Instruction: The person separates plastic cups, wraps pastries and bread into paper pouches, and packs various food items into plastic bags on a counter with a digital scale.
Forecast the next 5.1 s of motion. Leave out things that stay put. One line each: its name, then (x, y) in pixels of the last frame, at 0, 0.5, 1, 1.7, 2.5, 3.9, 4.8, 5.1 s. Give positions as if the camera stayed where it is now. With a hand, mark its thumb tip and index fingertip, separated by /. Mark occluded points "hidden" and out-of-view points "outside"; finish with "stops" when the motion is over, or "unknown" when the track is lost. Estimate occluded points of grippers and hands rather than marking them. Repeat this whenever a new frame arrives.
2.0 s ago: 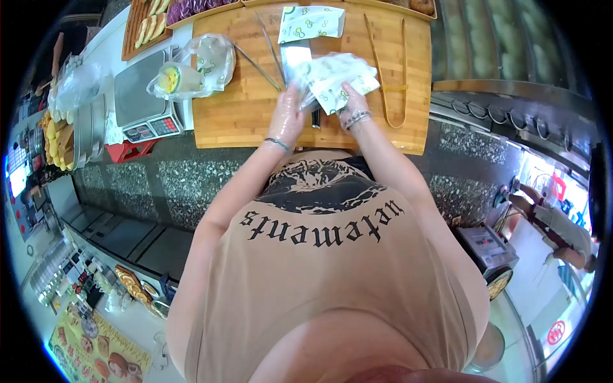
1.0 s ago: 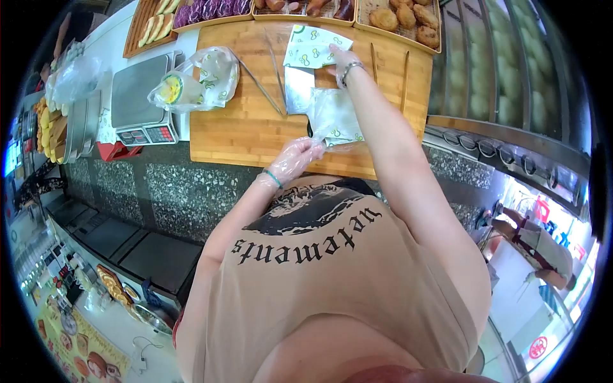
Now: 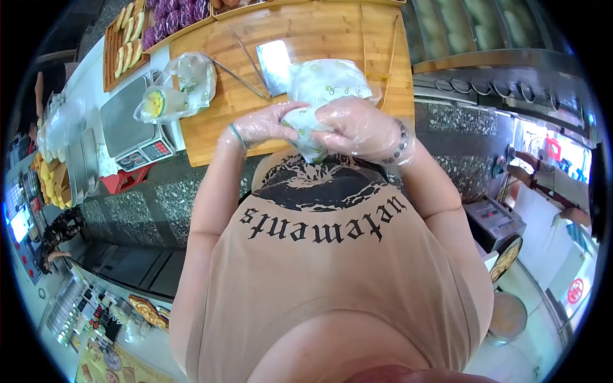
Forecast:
white paper pouch with green print: (310, 128) (334, 124) (366, 131) (349, 102) (328, 80) (308, 25) stops
clear plastic bag: (329, 80) (329, 80) (328, 86) (328, 87) (324, 78) (309, 25) (328, 22) (328, 22)
plastic bag with a sealed cup and a pouch: (177, 90) (177, 90) (177, 90) (177, 90) (177, 90) (177, 90) (178, 91) (189, 82)
left hand: (300, 140)/(312, 109) (322, 139)/(328, 107) (319, 118)/(297, 103) (324, 114)/(305, 107) (281, 84)/(284, 92) (295, 76)/(299, 63) (172, 159)/(174, 153) (171, 158)/(173, 150)
right hand: (317, 138)/(321, 134) (352, 128)/(358, 81) (375, 119)/(372, 118) (358, 94)/(356, 93) (355, 89)/(366, 86) (344, 53)/(344, 48) (198, 92)/(208, 91) (212, 77)/(222, 77)

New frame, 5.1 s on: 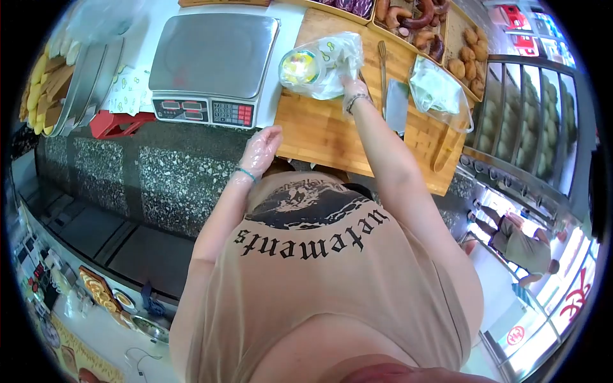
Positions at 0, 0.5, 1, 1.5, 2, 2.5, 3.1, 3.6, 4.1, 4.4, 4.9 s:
left hand: (279, 138)/(279, 129) (293, 132)/(290, 120) (332, 142)/(330, 133) (313, 138)/(305, 128) (353, 166)/(348, 158) (402, 189)/(412, 186) (112, 195)/(129, 176) (93, 193)/(103, 185) (71, 131)/(75, 142) (66, 114)/(69, 132) (63, 115)/(76, 99)
right hand: (341, 77)/(344, 80) (372, 78)/(376, 69) (452, 116)/(457, 113) (431, 76)/(464, 68) (450, 116)/(452, 115) (381, 216)/(360, 227) (127, 250)/(107, 223) (99, 226)/(94, 201) (71, 160)/(70, 140) (62, 141)/(66, 121) (76, 95)/(78, 91)

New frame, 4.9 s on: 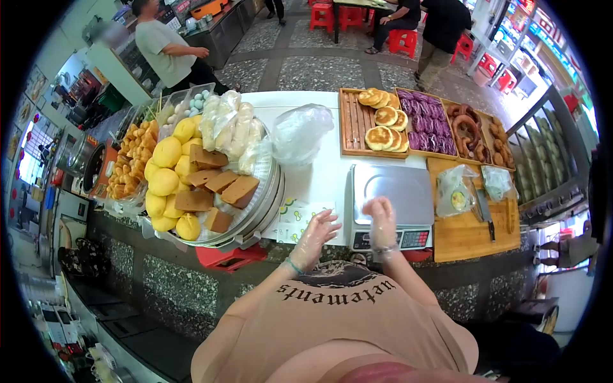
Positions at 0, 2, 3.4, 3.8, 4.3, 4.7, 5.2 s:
clear plastic bag: hidden hidden hidden hidden (307, 127) (302, 127) (374, 121)
left hand: (329, 222)/(330, 213) (343, 248)/(342, 206) (278, 125)/(276, 110) (285, 122)/(280, 121) (294, 143)/(269, 119) (290, 139)/(262, 126) (320, 138)/(303, 100)
right hand: (369, 206)/(367, 204) (350, 233)/(339, 193) (418, 184)/(406, 184) (360, 135)/(357, 117) (307, 112)/(308, 116) (317, 96)/(316, 97) (407, 108)/(400, 114)

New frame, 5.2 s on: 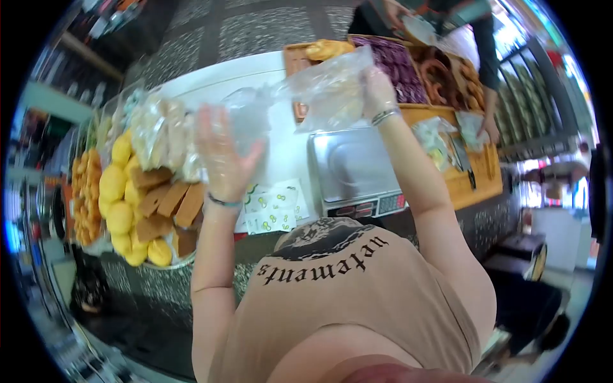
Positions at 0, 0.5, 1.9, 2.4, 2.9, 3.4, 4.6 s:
clear plastic bag: (328, 91) (366, 163) (421, 151) (381, 156) (364, 163) (372, 163) (357, 180)
round lidded plastic food container: (420, 30) (420, 30) hidden hidden hidden (353, 33) (364, 162)
left hand: (259, 141)/(222, 107) (335, 146)/(333, 143) (396, 161)/(400, 147) (361, 165)/(356, 142) (347, 169)/(342, 148) (350, 170)/(344, 150) (347, 169)/(340, 145)
right hand: (369, 69)/(360, 77) (389, 147)/(412, 128) (443, 135)/(435, 126) (398, 159)/(395, 150) (383, 171)/(378, 149) (383, 25)/(366, 28) (381, 155)/(374, 153)

